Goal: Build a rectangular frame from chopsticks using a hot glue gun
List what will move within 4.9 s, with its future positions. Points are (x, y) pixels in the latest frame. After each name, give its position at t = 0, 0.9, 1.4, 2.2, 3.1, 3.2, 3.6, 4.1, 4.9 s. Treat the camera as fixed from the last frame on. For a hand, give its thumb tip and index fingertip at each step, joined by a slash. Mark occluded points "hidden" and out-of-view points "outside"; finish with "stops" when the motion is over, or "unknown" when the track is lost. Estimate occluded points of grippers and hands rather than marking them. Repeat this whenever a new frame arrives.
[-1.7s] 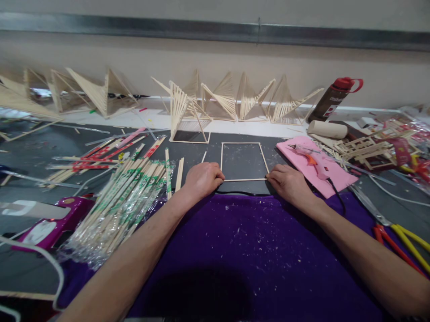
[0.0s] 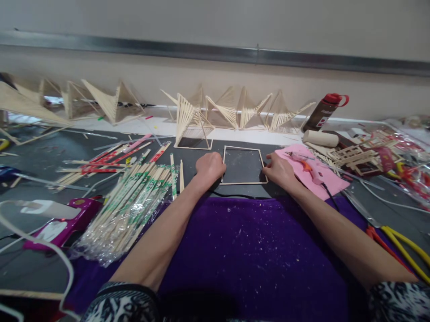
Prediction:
left hand: (222, 165)/(221, 166) (224, 165)/(222, 162) (236, 173)/(236, 174) (258, 181)/(256, 183) stops
right hand: (267, 168)/(267, 157) (278, 167)/(274, 167) (276, 177)/(271, 178) (274, 177)/(267, 179) (273, 177)/(268, 180) (272, 178)/(268, 181) (272, 178)/(269, 182) (274, 176)/(269, 179) (313, 168)/(319, 169)

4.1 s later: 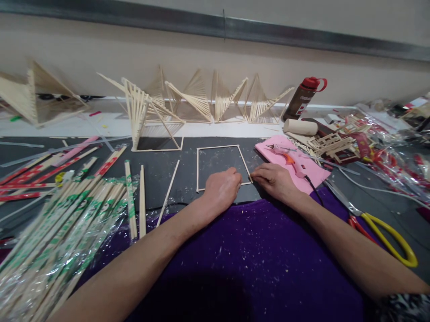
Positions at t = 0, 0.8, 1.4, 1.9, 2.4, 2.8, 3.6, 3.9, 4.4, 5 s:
pink hot glue gun: (292, 158) (293, 157) (296, 157) (286, 169) (284, 171) (286, 170) (285, 174) (287, 172) (291, 171) (290, 175)
right hand: (255, 177)/(251, 180) (296, 163)/(301, 163) (302, 164)/(299, 164) (285, 180)/(281, 183) (285, 180)/(285, 188) (288, 179)/(288, 188) (287, 185)/(299, 194) (290, 184)/(309, 194) (293, 185)/(291, 180) (294, 188)/(288, 175)

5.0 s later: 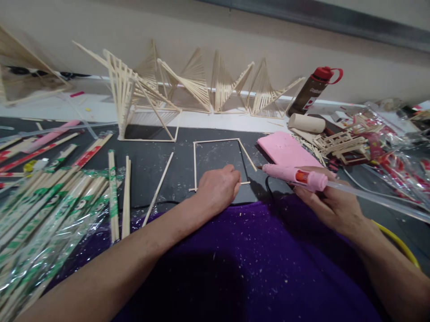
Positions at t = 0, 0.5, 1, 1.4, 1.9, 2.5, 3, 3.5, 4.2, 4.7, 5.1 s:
pink hot glue gun: (296, 176) (288, 176) (288, 174) (288, 173) (289, 172) (286, 174) (287, 174) (287, 174) (298, 167) (317, 158) (339, 158)
single wooden chopstick: (220, 186) (243, 182) (243, 182) (226, 185) (227, 185) (225, 186) stops
left hand: (239, 181)/(236, 184) (249, 164)/(252, 166) (244, 164)/(247, 163) (240, 184)/(238, 184) stops

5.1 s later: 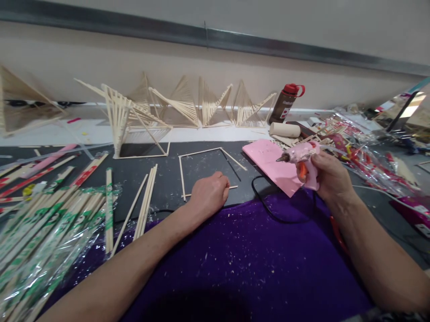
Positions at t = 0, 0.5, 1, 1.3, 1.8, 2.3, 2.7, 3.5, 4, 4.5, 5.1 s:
pink hot glue gun: (304, 157) (342, 150) (294, 160) (289, 160) (292, 165) stops
right hand: (310, 158)/(302, 159) (350, 143)/(328, 142) (293, 164)/(294, 163) (292, 163)/(294, 158) (236, 172)/(235, 167) (234, 173)/(232, 171) (234, 173)/(232, 170) (235, 173)/(232, 170) (240, 178)/(235, 179) (240, 183)/(236, 187) (241, 182)/(234, 187)

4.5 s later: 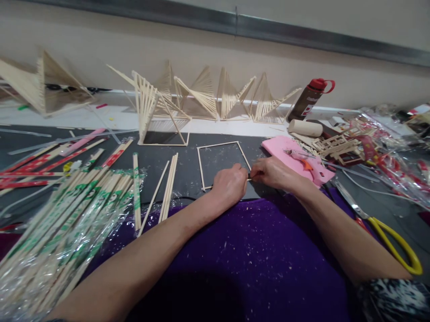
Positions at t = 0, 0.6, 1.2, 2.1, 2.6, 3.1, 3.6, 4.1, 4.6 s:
left hand: (246, 178)/(243, 180) (247, 178)/(244, 180) (247, 179)/(243, 180) (204, 171)/(206, 171) (204, 174)/(205, 172) (202, 173)/(205, 172) (202, 172)/(205, 171) stops
right hand: (257, 177)/(252, 181) (259, 176)/(251, 181) (265, 170)/(258, 172) (231, 186)/(228, 187) (231, 188)/(228, 189) (231, 188)/(228, 189) (226, 187)/(224, 189) (202, 187)/(211, 187) (204, 186)/(209, 188)

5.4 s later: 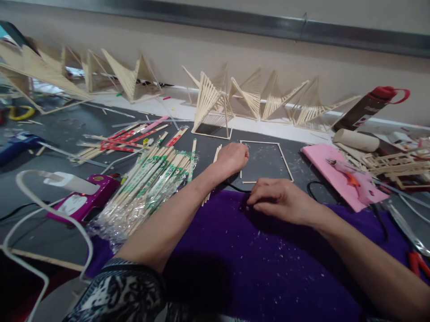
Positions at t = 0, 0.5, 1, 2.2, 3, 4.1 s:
single wooden chopstick: (259, 182) (264, 182) (267, 182) (267, 182) (283, 181) (244, 161)
left hand: (244, 159)/(245, 160) (252, 166)/(251, 167) (246, 180)/(240, 181) (261, 243)/(259, 249) (272, 174)/(271, 165) (232, 149)/(232, 146)
right hand: (257, 206)/(249, 208) (260, 179)/(261, 182) (262, 177)/(263, 181) (261, 182)/(260, 183) (274, 174)/(272, 176) (267, 178)/(268, 181)

